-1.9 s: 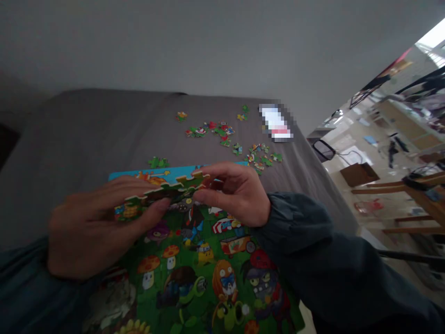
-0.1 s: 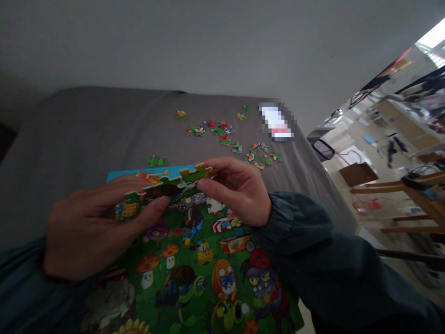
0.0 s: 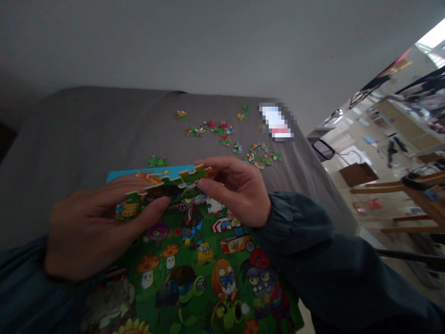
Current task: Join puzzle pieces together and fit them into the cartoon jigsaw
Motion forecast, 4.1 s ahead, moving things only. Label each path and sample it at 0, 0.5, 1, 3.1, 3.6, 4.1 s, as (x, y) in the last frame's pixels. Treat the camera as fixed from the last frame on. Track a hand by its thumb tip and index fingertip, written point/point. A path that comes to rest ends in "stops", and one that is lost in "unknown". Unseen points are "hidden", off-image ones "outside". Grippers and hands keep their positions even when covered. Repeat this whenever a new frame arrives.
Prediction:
joined section of green jigsaw pieces: (170, 186) (171, 187) (170, 189) (167, 193) stops
right hand: (197, 187)/(193, 168) (199, 185)/(196, 170) (201, 188)/(190, 166) (193, 196)/(187, 187) (193, 198)/(188, 189) (195, 196)/(189, 185)

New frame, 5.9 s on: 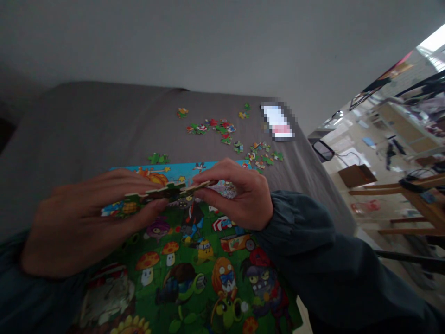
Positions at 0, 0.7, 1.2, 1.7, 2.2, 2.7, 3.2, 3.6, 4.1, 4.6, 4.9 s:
joined section of green jigsaw pieces: (170, 192) (171, 192) (172, 192) (172, 191) (172, 192) (172, 191) (177, 197) (187, 199) (188, 198) (193, 191) (205, 219)
left hand: (155, 202)/(164, 192) (154, 202)/(164, 194) (155, 201)/(165, 194) (158, 199)/(164, 195) (158, 201)/(166, 195) (157, 200)/(167, 193) (166, 204)/(177, 199) (175, 207)/(182, 202) (176, 210)/(185, 201) (124, 205)/(168, 177) (137, 172)/(165, 172)
right hand: (198, 191)/(191, 186) (198, 192)/(191, 182) (196, 192)/(190, 182) (196, 191)/(193, 182) (197, 190)/(194, 181) (196, 192)/(192, 182) (192, 204)/(187, 197) (190, 202)/(190, 201) (192, 201)/(192, 202) (202, 193)/(202, 193) (215, 224)/(216, 224)

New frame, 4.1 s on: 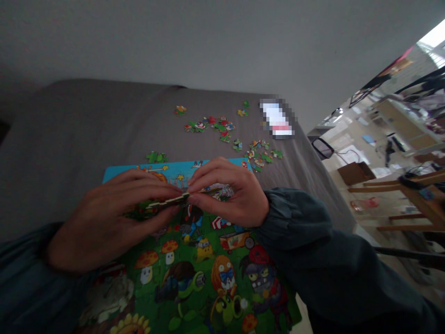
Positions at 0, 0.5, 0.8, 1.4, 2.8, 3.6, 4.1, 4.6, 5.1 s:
joined section of green jigsaw pieces: (186, 197) (191, 189) (203, 217) outside outside outside (182, 307) (189, 276) (190, 273)
left hand: (174, 208)/(184, 200) (120, 204)/(165, 175) (134, 170)/(163, 170) (154, 180)/(171, 177) (165, 188)/(175, 177) (166, 189)/(178, 180) (167, 189)/(178, 183) stops
right hand: (190, 199)/(190, 200) (200, 191)/(200, 191) (213, 222)/(214, 222) outside outside outside (184, 315)/(190, 313) (190, 274)/(194, 271) (191, 267)/(196, 258)

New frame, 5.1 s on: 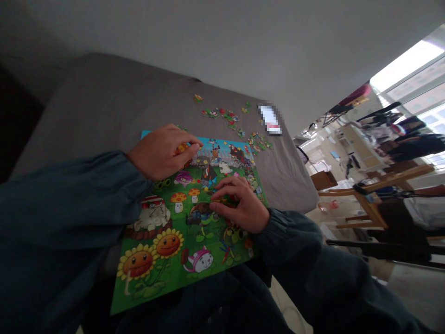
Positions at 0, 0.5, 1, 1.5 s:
joined section of green jigsaw pieces: (208, 210) (201, 218) (205, 218) (206, 214)
left hand: (200, 147)/(199, 149) (201, 149)/(201, 153) (203, 164)/(205, 158) (202, 170)/(204, 156)
right hand: (209, 206)/(212, 201) (192, 282)/(188, 223) (191, 294)/(191, 219) (198, 293)/(187, 227)

